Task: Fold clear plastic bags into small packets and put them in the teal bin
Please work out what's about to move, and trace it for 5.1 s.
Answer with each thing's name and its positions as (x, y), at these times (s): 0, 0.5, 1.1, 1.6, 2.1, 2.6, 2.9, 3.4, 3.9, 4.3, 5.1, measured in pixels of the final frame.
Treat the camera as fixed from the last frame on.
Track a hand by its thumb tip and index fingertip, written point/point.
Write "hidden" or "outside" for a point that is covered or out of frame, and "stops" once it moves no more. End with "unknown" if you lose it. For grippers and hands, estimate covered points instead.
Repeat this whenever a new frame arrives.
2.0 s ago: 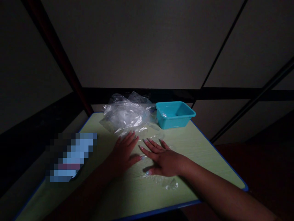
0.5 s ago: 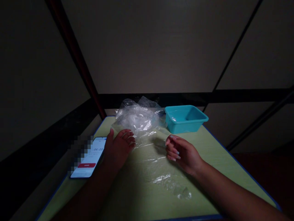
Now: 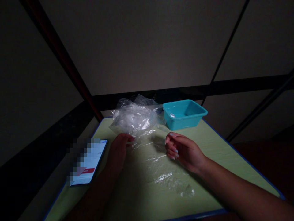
clear plastic bag: (150, 160) (155, 159) (151, 164) (150, 166) (149, 164) (150, 162) stops
left hand: (130, 135)/(131, 138) (146, 151)/(147, 139) (125, 133)/(123, 143) (111, 128)/(117, 151) (134, 155)/(126, 170) (146, 162)/(133, 174) (149, 173)/(135, 182) (145, 151)/(141, 160) (140, 137)/(139, 141) (138, 137)/(140, 142) (140, 140)/(140, 143)
right hand: (171, 136)/(168, 143) (169, 134)/(166, 140) (167, 137)/(169, 143) (179, 127)/(179, 149) (161, 159)/(164, 158) (157, 168)/(158, 162) (157, 172)/(156, 165) (156, 176)/(156, 168) (156, 180)/(156, 170) (156, 181)/(157, 171) (156, 179)/(156, 170)

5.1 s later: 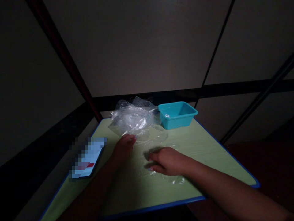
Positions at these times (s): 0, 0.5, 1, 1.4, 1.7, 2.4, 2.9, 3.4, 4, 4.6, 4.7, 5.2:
clear plastic bag: (145, 157) (146, 156) (145, 156) (147, 156) (146, 157) (146, 160) (147, 161) (147, 163) (150, 163) (150, 165) stops
left hand: (136, 137)/(137, 140) (141, 148)/(144, 144) (140, 145)/(141, 141) (137, 142)/(141, 143) (137, 141)/(141, 143) (133, 147)/(129, 147) (134, 145)/(133, 145) (137, 147)/(135, 146) (134, 149)/(135, 148) (133, 151)/(135, 150) (133, 151)/(136, 149) (139, 147)/(135, 148)
right hand: (150, 171)/(151, 164) (152, 154)/(149, 145) (151, 156)/(148, 147) (152, 157)/(147, 147) (151, 158)/(147, 148) (153, 160)/(145, 151) (154, 161)/(148, 159) (152, 167)/(145, 164) (151, 151)/(148, 137) (153, 150)/(147, 137) (153, 152)/(146, 141) (158, 154)/(147, 156)

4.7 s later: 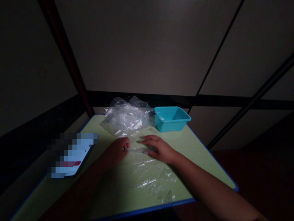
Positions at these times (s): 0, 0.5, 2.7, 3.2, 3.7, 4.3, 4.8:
clear plastic bag: (142, 166) (143, 166) (136, 167) (144, 168) (142, 169) (141, 160) (139, 160)
left hand: (125, 151)/(128, 149) (132, 147)/(128, 148) (129, 142)/(134, 127) (144, 163)/(147, 145) (142, 165)/(144, 145) (133, 171)/(137, 145) (132, 171)/(134, 143)
right hand: (146, 153)/(140, 142) (151, 156)/(139, 157) (137, 176)/(132, 151) (137, 181)/(131, 156) (138, 181)/(131, 156) (143, 170)/(137, 148) (149, 158)/(146, 139)

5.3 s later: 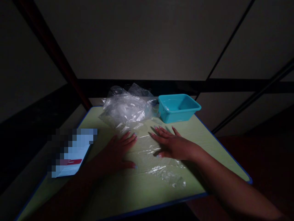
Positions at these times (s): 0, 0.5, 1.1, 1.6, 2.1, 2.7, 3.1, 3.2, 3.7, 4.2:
left hand: (136, 168)/(137, 139) (134, 171)/(139, 142) (134, 174)/(138, 142) (133, 175)/(138, 140) stops
right hand: (158, 156)/(150, 134) (170, 180)/(157, 165) (164, 177)/(159, 164) (174, 183)/(163, 174) (166, 175)/(166, 175) (164, 168)/(165, 169) (161, 156)/(162, 157) (161, 153)/(162, 154) (157, 159)/(158, 153) (159, 147)/(159, 144)

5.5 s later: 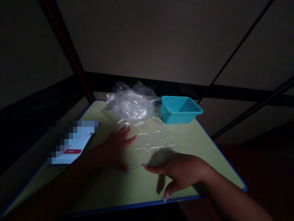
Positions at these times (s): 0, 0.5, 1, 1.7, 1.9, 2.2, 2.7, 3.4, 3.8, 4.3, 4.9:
clear plastic bag: (145, 148) (146, 147) (145, 146) (140, 150) (138, 149) (139, 150) (139, 153) (139, 152) (138, 151) (139, 151) (134, 150)
left hand: (129, 171)/(136, 137) (134, 170)/(138, 136) (134, 169)/(137, 135) (131, 143)/(130, 121) (130, 141)/(130, 120) (131, 145)/(133, 126) (131, 147)/(133, 129) (124, 129)/(123, 121) (123, 126)/(122, 119) (124, 129)/(128, 125) (121, 130)/(129, 125)
right hand: (167, 200)/(143, 164) (167, 202)/(145, 161) (170, 208)/(148, 155) (150, 166)/(143, 139) (149, 159)/(146, 135) (148, 160)/(144, 139) (150, 164)/(144, 142) (160, 154)/(154, 132) (156, 160)/(149, 136) (158, 150)/(150, 132) (162, 195)/(144, 184)

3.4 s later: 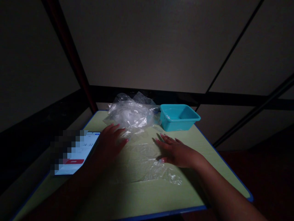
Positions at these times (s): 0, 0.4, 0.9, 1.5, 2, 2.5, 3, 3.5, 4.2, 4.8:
clear plastic bag: (140, 160) (139, 160) (140, 160) (135, 158) (137, 158) (141, 157) (143, 152) (143, 155) (141, 153) (137, 152)
left hand: (125, 138)/(125, 130) (124, 134)/(123, 127) (125, 138)/(129, 134) (122, 138)/(130, 134) (124, 139)/(131, 134) (130, 145)/(133, 138) (138, 170)/(148, 155) (135, 166)/(139, 165) (130, 150)/(129, 151) (121, 149)/(119, 151)
right hand: (161, 162)/(155, 139) (158, 168)/(150, 144) (159, 158)/(151, 139) (164, 205)/(146, 194) (168, 204)/(148, 185) (167, 200)/(150, 188) (160, 172)/(149, 173) (154, 166)/(150, 160) (153, 149)/(156, 154) (151, 148)/(152, 150)

